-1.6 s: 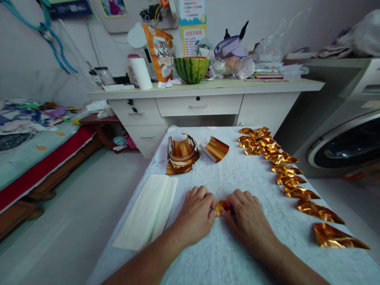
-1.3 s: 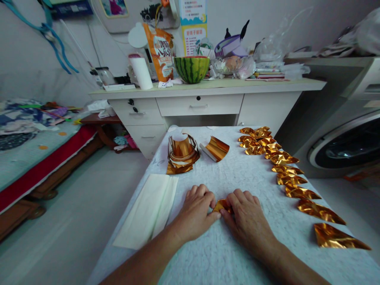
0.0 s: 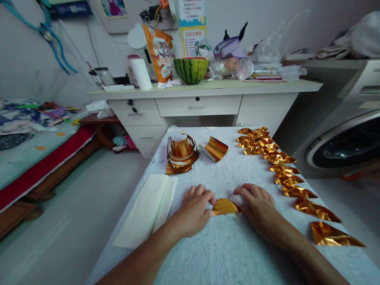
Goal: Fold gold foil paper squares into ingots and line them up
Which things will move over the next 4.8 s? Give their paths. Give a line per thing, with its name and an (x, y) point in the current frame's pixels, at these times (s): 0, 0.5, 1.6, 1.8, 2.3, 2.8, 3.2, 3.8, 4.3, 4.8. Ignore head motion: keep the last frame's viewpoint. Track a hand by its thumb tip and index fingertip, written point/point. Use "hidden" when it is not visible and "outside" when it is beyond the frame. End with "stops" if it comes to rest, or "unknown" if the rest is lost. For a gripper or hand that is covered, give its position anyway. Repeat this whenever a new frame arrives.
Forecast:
left hand: (208, 211)/(214, 207) (214, 213)/(222, 204) (211, 202)/(218, 202) (212, 201)/(219, 203) (211, 201)/(219, 201) (208, 201)/(212, 200) (214, 199)/(215, 204) (218, 200)/(219, 204) (217, 203)/(215, 203) (217, 206)/(214, 203)
right hand: (245, 203)/(234, 195) (232, 209)/(226, 206) (236, 199)/(232, 202) (236, 200)/(232, 204) (233, 202)/(228, 202) (235, 208)/(229, 199) (237, 206)/(235, 211) (243, 211)/(241, 213) (240, 212)/(240, 215) (243, 212)/(241, 215)

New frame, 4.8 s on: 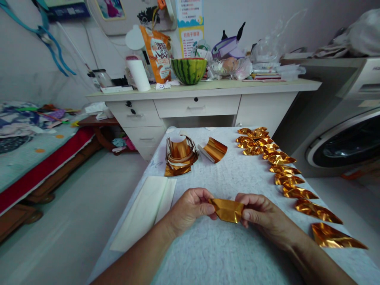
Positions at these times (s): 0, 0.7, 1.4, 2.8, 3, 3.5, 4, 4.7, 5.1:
gold foil paper ingot: (227, 211) (228, 212) (230, 202) (224, 203) (226, 203) (224, 203) (226, 206) stops
left hand: (216, 209)/(213, 205) (218, 209)/(214, 205) (214, 210)/(221, 213) (212, 200)/(216, 201) (217, 203)/(220, 205) (215, 202)/(219, 205) stops
right hand: (242, 214)/(240, 217) (240, 215)/(243, 218) (241, 198)/(234, 192) (233, 202)/(232, 208) (235, 200)/(234, 204) (234, 202)/(233, 205) (228, 215)/(224, 193) (232, 208)/(229, 196) (231, 203)/(233, 209)

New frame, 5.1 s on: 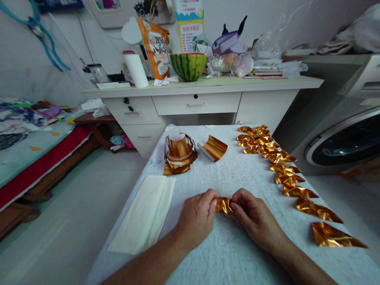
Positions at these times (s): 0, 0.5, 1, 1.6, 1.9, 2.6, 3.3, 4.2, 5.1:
gold foil paper ingot: (224, 206) (223, 205) (225, 204) (225, 204) (224, 204) (224, 204) (224, 203) (225, 195) (255, 161)
left hand: (214, 201)/(220, 203) (214, 200)/(219, 205) (218, 201)/(221, 204) (216, 201)/(221, 205) (215, 200)/(220, 205) (218, 201)/(223, 205) (216, 199)/(222, 203) (213, 200)/(219, 193) (216, 207)/(221, 192)
right hand: (231, 203)/(233, 209) (232, 202)/(232, 208) (233, 201)/(233, 207) (234, 202)/(233, 207) (233, 202)/(232, 208) (233, 202)/(232, 208) (232, 202)/(232, 209) (237, 195)/(236, 192) (270, 162)/(267, 161)

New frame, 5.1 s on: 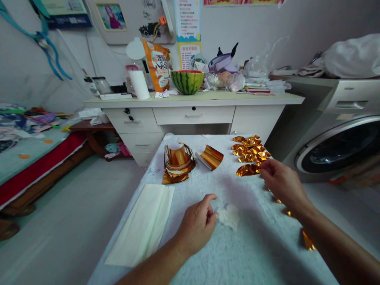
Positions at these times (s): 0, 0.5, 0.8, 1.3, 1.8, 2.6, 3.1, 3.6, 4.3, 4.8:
gold foil paper ingot: (248, 170) (247, 158) stops
gold foil square with white back: (211, 157) (211, 157) (211, 157) (211, 157) (212, 157) (215, 155) (220, 154) (222, 179) (222, 203) (222, 200)
left hand: (214, 215)/(218, 200) (213, 217)/(220, 206) (213, 218)/(220, 208) (214, 217)/(220, 212) (215, 219)/(221, 216) (214, 219)/(221, 217) (214, 219)/(220, 217) (202, 194)/(206, 190) (205, 208)/(206, 201) (209, 210)/(206, 192)
right hand: (263, 170)/(260, 169) (265, 154)/(262, 154) (263, 153)/(261, 150) (221, 168)/(218, 167) (212, 171)/(209, 171) (216, 165)/(216, 169) (228, 159)/(229, 162) (233, 194)/(232, 194) (236, 194)/(233, 181) (236, 188)/(233, 188)

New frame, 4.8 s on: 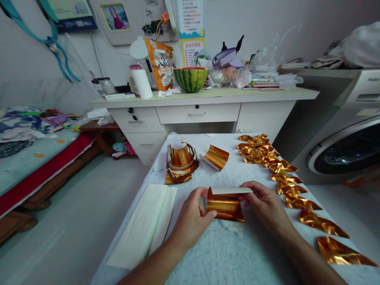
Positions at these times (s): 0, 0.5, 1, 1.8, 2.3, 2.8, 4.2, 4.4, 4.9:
gold foil square with white back: (226, 203) (231, 205) (226, 206) (230, 225) (222, 211) (225, 217) (223, 214) stops
left hand: (212, 213)/(210, 194) (207, 201)/(212, 200) (201, 198)/(207, 187) (212, 211)/(225, 209) (223, 220)/(221, 216) (214, 213)/(216, 218) (209, 207)/(212, 210) (210, 207)/(212, 210) (211, 207)/(214, 204)
right hand: (242, 190)/(239, 190) (247, 192)/(242, 189) (245, 205)/(237, 201) (245, 228)/(240, 221) (230, 207)/(229, 215) (234, 205)/(230, 197) (237, 212)/(231, 218) stops

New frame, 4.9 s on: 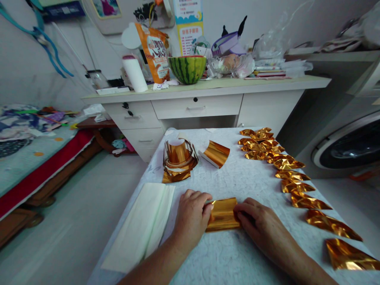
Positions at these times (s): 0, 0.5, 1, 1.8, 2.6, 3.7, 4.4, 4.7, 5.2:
left hand: (210, 206)/(214, 203) (211, 204)/(214, 205) (209, 204)/(213, 201) (217, 220)/(219, 209) (222, 226)/(221, 216) (203, 230)/(220, 214) (218, 246)/(222, 214) (222, 247)/(222, 217) (218, 226)/(219, 231)
right hand: (239, 212)/(232, 217) (239, 213)/(231, 216) (239, 214)/(233, 219) (239, 215)/(228, 206) (234, 215)/(228, 207) (242, 220)/(232, 202) (239, 231)/(233, 224) (235, 230)/(228, 219) (239, 223)/(228, 222)

